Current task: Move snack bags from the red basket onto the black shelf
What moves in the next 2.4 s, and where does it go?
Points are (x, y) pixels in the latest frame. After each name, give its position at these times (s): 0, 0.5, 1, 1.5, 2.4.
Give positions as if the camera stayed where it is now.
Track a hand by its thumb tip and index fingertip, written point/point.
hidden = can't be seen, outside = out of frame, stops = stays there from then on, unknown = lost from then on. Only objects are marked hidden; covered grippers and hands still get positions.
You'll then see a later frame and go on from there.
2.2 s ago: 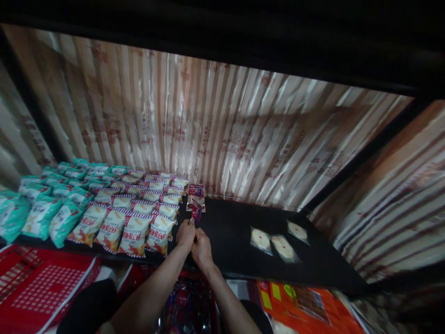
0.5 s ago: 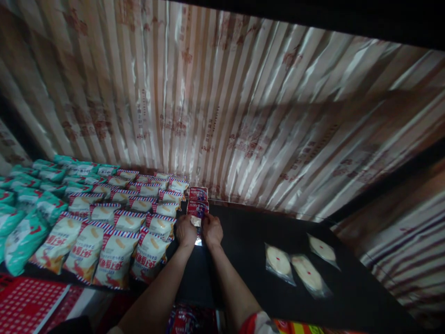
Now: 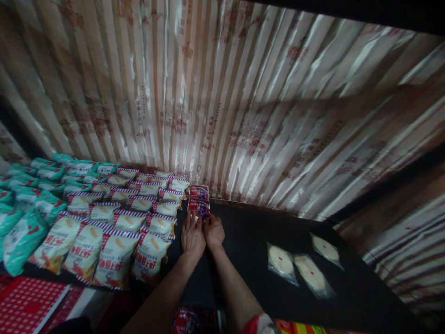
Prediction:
left hand: (199, 228)/(201, 218) (199, 231)/(202, 219) (200, 233)/(202, 220) (199, 232)/(200, 218) (198, 261)/(200, 247)
right hand: (209, 218)/(206, 214) (207, 216)/(204, 209) (198, 212)/(195, 206) (201, 212)/(198, 207) (206, 247)/(200, 241)

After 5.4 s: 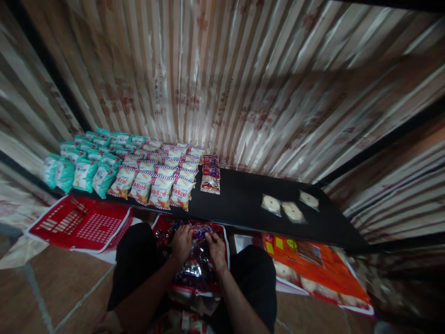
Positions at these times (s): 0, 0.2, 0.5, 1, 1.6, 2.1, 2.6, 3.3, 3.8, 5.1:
red and purple snack bag: (200, 236) (202, 234) (205, 227) (209, 220) (213, 213) (212, 204) (212, 192) stops
left hand: (189, 230)/(193, 232) (192, 227)/(196, 230) (195, 222)/(199, 224) (199, 219)/(201, 218) (206, 217)/(205, 212) (205, 204)/(203, 198) (206, 195)/(207, 190) (207, 190)/(207, 186) (206, 194)/(207, 190) (207, 196)/(207, 190)
right hand: (206, 234)/(205, 234) (208, 234)/(207, 237) (208, 235)/(205, 234) (216, 230)/(213, 231) (223, 217)/(221, 220) (223, 207)/(224, 203) (222, 195)/(220, 194) (221, 192)/(220, 189) (221, 195)/(219, 193) (218, 196)/(217, 192)

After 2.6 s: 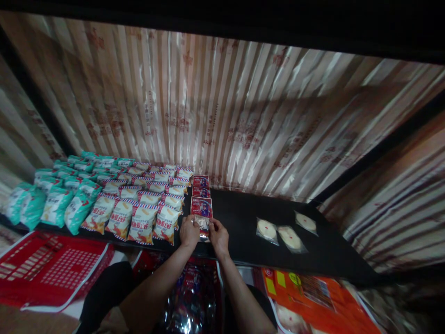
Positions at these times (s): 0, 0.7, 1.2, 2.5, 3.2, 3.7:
left hand: (194, 223)/(195, 217) (195, 217)/(195, 211) (194, 222)/(195, 216) (196, 224)/(195, 216) (195, 243)/(198, 235) (185, 286)/(191, 282)
right hand: (211, 223)/(209, 220) (211, 218)/(209, 214) (210, 222)/(209, 219) (207, 223)/(206, 218) (206, 243)/(203, 235) (192, 284)/(186, 274)

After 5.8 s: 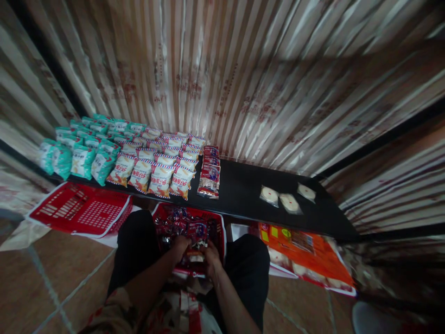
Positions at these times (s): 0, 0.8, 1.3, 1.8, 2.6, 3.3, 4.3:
red and purple snack bag: (197, 250) (204, 239) (214, 230) (212, 213) (210, 194) stops
left hand: (194, 240)/(191, 244) (201, 234)/(197, 238) (209, 226)/(206, 230) (208, 209)/(207, 210) (204, 192)/(206, 192) (201, 191)/(203, 191) (209, 192)/(211, 185)
right hand: (200, 249)/(203, 239) (212, 237)/(210, 239) (223, 231)/(219, 232) unknown

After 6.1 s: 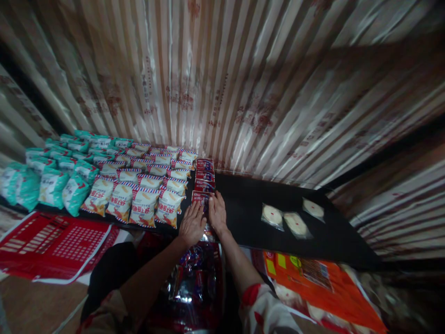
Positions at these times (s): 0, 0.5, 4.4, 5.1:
red and purple snack bag: hidden hidden (172, 279) (198, 260)
left hand: (204, 219)/(203, 207) (204, 227)/(208, 217) (164, 265)/(164, 277) (189, 255)/(186, 263)
right hand: (212, 199)/(210, 193) (225, 238)/(221, 230) (180, 279)/(179, 284) (210, 256)/(210, 269)

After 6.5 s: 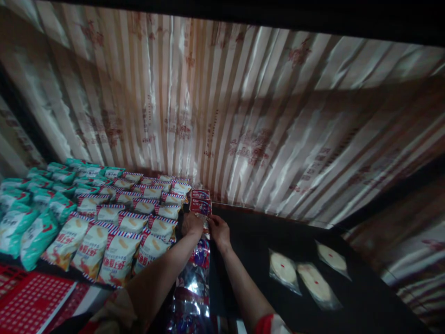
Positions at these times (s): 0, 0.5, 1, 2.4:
red and purple snack bag: (201, 213) (200, 204) stops
left hand: (196, 218)/(197, 217) (198, 212)/(196, 209) (200, 211)/(197, 207) (202, 215)/(203, 205)
right hand: (211, 220)/(208, 217) (208, 209)/(205, 207) (209, 208)/(206, 205) (201, 202)/(198, 199)

